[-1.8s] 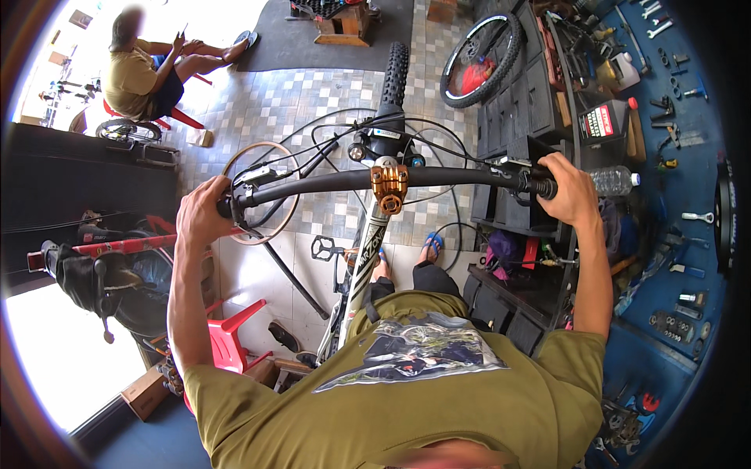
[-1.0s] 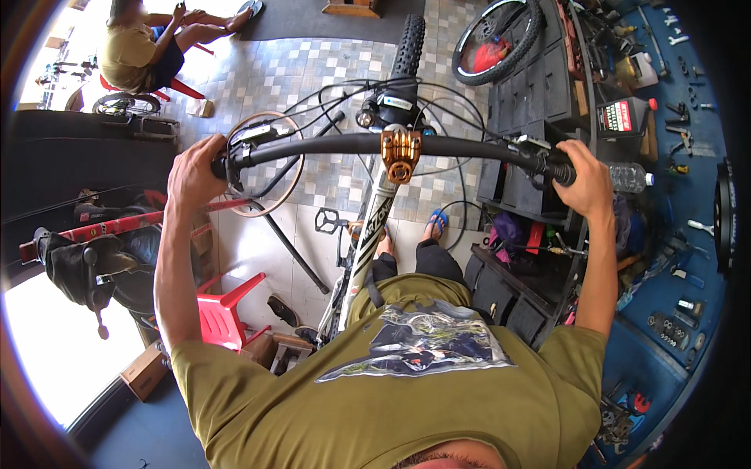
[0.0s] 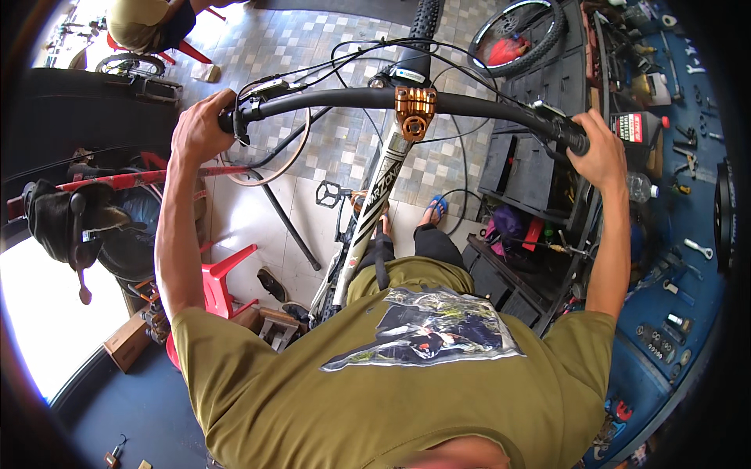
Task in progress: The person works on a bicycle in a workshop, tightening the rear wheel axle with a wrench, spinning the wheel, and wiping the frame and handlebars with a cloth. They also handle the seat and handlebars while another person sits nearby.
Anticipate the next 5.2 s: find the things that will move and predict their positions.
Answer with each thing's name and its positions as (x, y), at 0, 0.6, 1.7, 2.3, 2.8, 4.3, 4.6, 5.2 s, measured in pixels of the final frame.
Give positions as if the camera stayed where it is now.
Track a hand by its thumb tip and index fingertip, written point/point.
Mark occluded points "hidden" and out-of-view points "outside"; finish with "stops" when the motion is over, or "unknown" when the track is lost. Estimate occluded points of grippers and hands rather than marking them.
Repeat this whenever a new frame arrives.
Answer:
white mountain bike with black handlebars and copper stem: (388, 166) (380, 184) (371, 210) (372, 194) (397, 221) (366, 167) stops
left hand: (231, 122)/(234, 101) (245, 171)/(234, 133) (274, 234)/(255, 209) (241, 187)/(233, 164) (231, 102)/(244, 78) (285, 19)/outside (284, 12)/outside (286, 11)/outside
right hand: (575, 146)/(577, 121) (575, 108)/(572, 71) (557, 61)/(556, 46) (567, 98)/(572, 90) (533, 237)/(546, 234) (537, 377)/(537, 378) (513, 399)/(510, 400) (530, 398)/(528, 393)

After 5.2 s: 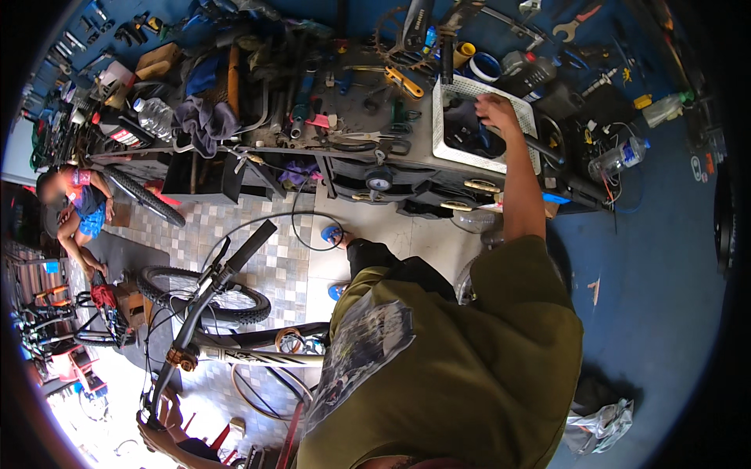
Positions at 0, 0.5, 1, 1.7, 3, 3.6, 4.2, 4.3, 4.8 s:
blue T-handle hex wrench: hidden (493, 133) (202, 295) (178, 383) (179, 393) (125, 278) (200, 207) (198, 215) (180, 241)
left hand: (149, 416)/(133, 409) (148, 422)/(134, 415) (157, 420)/(142, 412) (163, 422)/(150, 418) (168, 427)/(153, 420) (167, 428)/(151, 423) (202, 354)/(211, 339) (199, 350)/(204, 332) (193, 350)/(197, 333)
right hand: (480, 96)/(476, 100) (487, 123)/(490, 121) (216, 292)/(180, 291) (174, 374)/(170, 384) (179, 387)/(173, 393) (125, 291)/(117, 272) (194, 218)/(196, 201) (193, 225)/(192, 208) (179, 249)/(174, 237)

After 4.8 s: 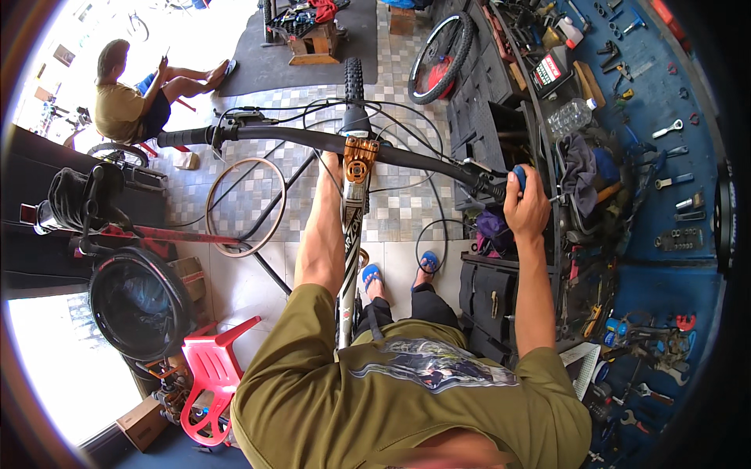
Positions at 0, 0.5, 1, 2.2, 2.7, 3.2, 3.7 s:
white mountain bike with black handlebars and copper stem: (353, 215) (354, 215) (356, 213) (336, 200) (331, 201) (329, 203) (323, 185)
blue T-handle hex wrench: (519, 176) (518, 142) (519, 137) (575, 380) hidden hidden hidden
left hand: (326, 139)/(343, 142) (329, 138)/(345, 141) (311, 159)/(316, 162) (318, 101)/(295, 109) (313, 105)/(292, 115) (308, 109)/(291, 102) (288, 104)/(293, 81)
right hand: (512, 174)/(519, 167) (513, 142)/(519, 134) (513, 136)/(520, 130) (571, 381)/(583, 379) (559, 382)/(561, 381) (570, 369)/(575, 372) (572, 374)/(576, 376)

